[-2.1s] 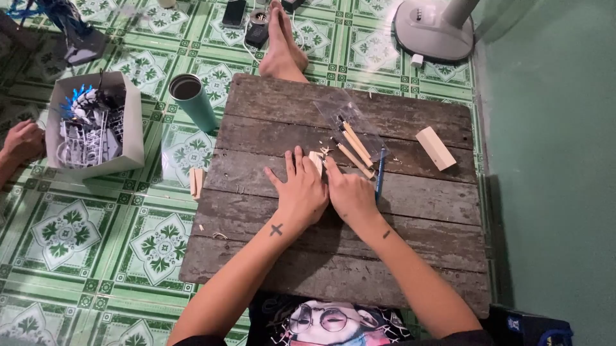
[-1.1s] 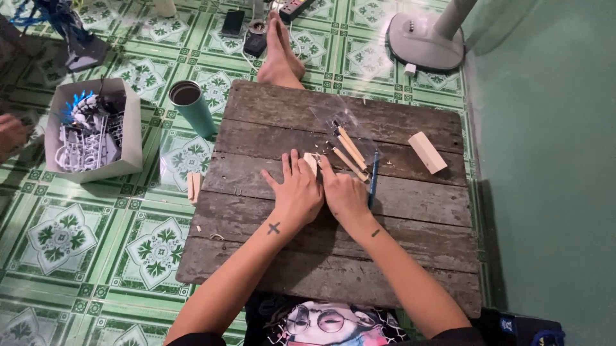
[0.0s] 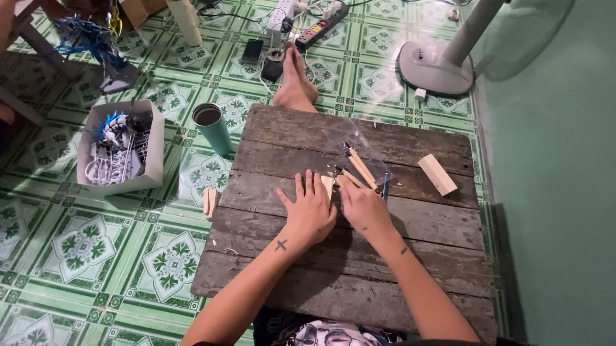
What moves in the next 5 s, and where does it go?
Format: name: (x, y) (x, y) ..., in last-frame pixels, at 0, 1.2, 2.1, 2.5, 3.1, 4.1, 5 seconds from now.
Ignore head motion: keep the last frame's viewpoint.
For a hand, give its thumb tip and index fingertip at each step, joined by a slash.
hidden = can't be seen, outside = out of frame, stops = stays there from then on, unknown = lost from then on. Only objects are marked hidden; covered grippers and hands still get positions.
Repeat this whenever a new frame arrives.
pale wooden block with carved end: (327, 187) (324, 201) (325, 197) (334, 183) (330, 176) (327, 179) (326, 179)
wood-handled carving tool: (338, 184) (343, 186) (353, 184) (357, 183) (352, 184) (343, 184) (337, 182)
left hand: (332, 209)/(316, 178) (334, 176)/(333, 171) (324, 185)/(317, 168) (335, 201)/(335, 169) (341, 188)/(332, 158) (342, 186)/(330, 161) (341, 185)/(338, 176)
right hand: (339, 191)/(336, 179) (344, 195)/(345, 187) (349, 191)/(347, 186) (352, 186)/(351, 183) (348, 190)/(345, 182) (346, 191)/(341, 183) (343, 196)/(339, 184)

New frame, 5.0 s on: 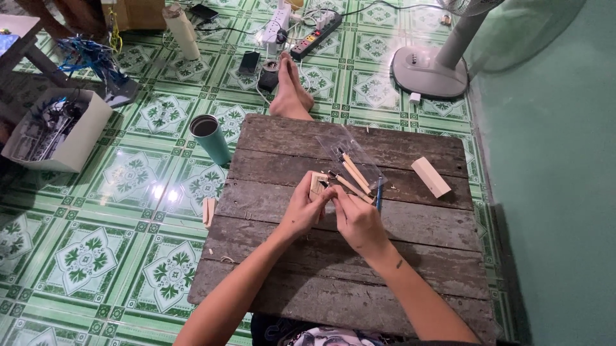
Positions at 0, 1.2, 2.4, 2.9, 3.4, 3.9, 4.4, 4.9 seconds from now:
pale wooden block with carved end: (318, 185) (320, 187) (321, 186) (323, 189) (322, 187) (291, 173) (303, 179) (313, 185)
left hand: (333, 191)/(331, 182) (334, 189)/(328, 192) (333, 196)/(331, 180) (334, 192)/(325, 195) (337, 188)/(326, 195) (318, 176)/(305, 167) (322, 185)/(315, 167) (334, 197)/(328, 179)

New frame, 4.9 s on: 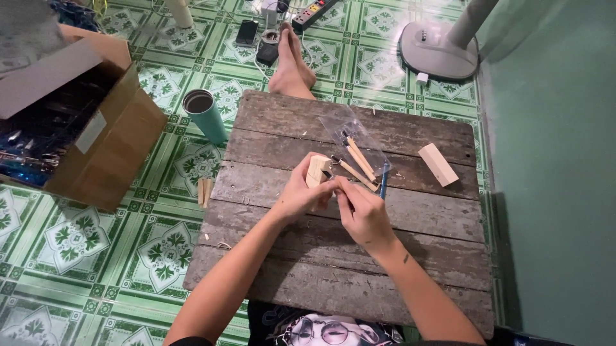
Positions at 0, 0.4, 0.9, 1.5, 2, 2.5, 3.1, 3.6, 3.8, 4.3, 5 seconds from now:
wood-handled carving tool: (332, 178) (332, 177) (332, 176) (336, 172) (333, 177) (340, 170) (334, 177) (338, 170) (336, 173) (334, 178) (344, 173)
left hand: (337, 184)/(331, 165) (337, 182)/(332, 162) (340, 177)/(331, 175) (346, 177)/(332, 178) (340, 180)/(325, 174) (345, 174)/(331, 178) (341, 180)/(321, 175) (346, 174)/(328, 177) stops
right hand: (339, 190)/(332, 179) (339, 188)/(333, 178) (340, 191)/(337, 182) (341, 184)/(338, 171) (340, 190)/(334, 181) (344, 183)/(342, 170) (341, 190)/(336, 177) (343, 183)/(341, 171) (342, 186)/(338, 173) (340, 188)/(334, 179) (348, 182)/(344, 169)

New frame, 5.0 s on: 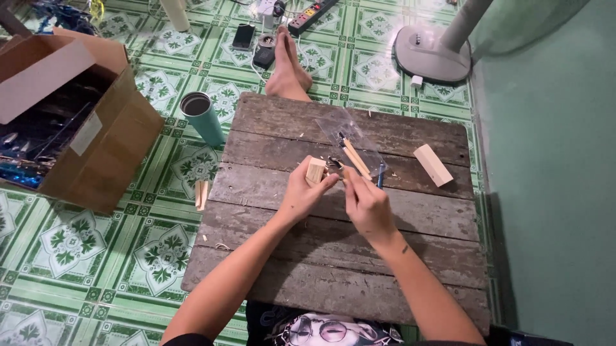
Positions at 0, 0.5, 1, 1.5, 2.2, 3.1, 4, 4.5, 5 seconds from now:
pale wooden block with carved end: (316, 172) (295, 161) (304, 163) (321, 174) (319, 173) (322, 172) stops
wood-handled carving tool: (341, 173) (340, 178) (341, 177) (329, 177) (332, 169) (330, 175) stops
left hand: (340, 176)/(323, 175) (323, 167)/(307, 158) (318, 169)/(312, 147) (333, 178)/(333, 157) (335, 171)/(326, 181) (333, 174)/(327, 173) (336, 176)/(332, 155) (335, 176)/(332, 158) (336, 175)/(337, 166)
right hand: (345, 183)/(341, 169) (339, 185)/(333, 173) (340, 186)/(334, 171) (333, 188)/(331, 176) (335, 184)/(336, 172) (331, 186)/(331, 178) (332, 185)/(333, 176) (332, 188)/(330, 175) (334, 188)/(337, 177)

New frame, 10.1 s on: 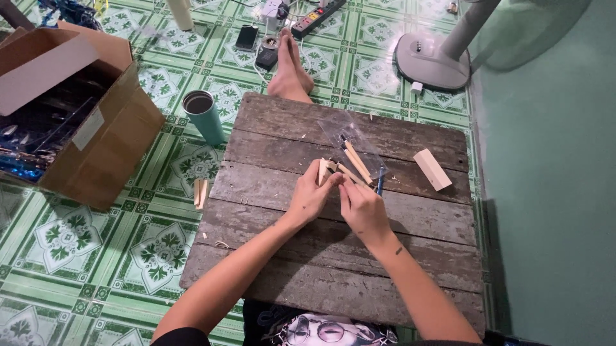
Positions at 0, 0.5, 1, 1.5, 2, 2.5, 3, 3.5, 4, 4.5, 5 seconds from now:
pale wooden block with carved end: (325, 172) (325, 171) (322, 171) (295, 159) (311, 167) (328, 192) (325, 192) (325, 192) (325, 192) (325, 192) (325, 203)
wood-handled carving tool: (338, 174) (340, 171) (342, 174) (339, 178) (346, 174) (348, 175) (337, 191) (345, 182) (340, 183) (347, 186) (347, 201)
left hand: (342, 173)/(333, 167) (342, 169)/(330, 174) (340, 172)/(334, 164) (317, 159)/(308, 149) (328, 166)/(322, 152) (327, 178)/(323, 163) (295, 149)/(297, 167) (332, 202)/(314, 165) (330, 185)/(334, 175) (298, 169)/(291, 178) (330, 246)/(333, 221)
right hand: (337, 187)/(338, 179) (339, 185)/(342, 175) (341, 182)/(339, 171) (338, 187)/(336, 177) (343, 185)/(340, 176) (344, 183)/(344, 179) (325, 204)/(338, 198) (346, 189)/(345, 189) (343, 189)/(337, 185) (352, 194)/(343, 185) (352, 209)/(345, 198)

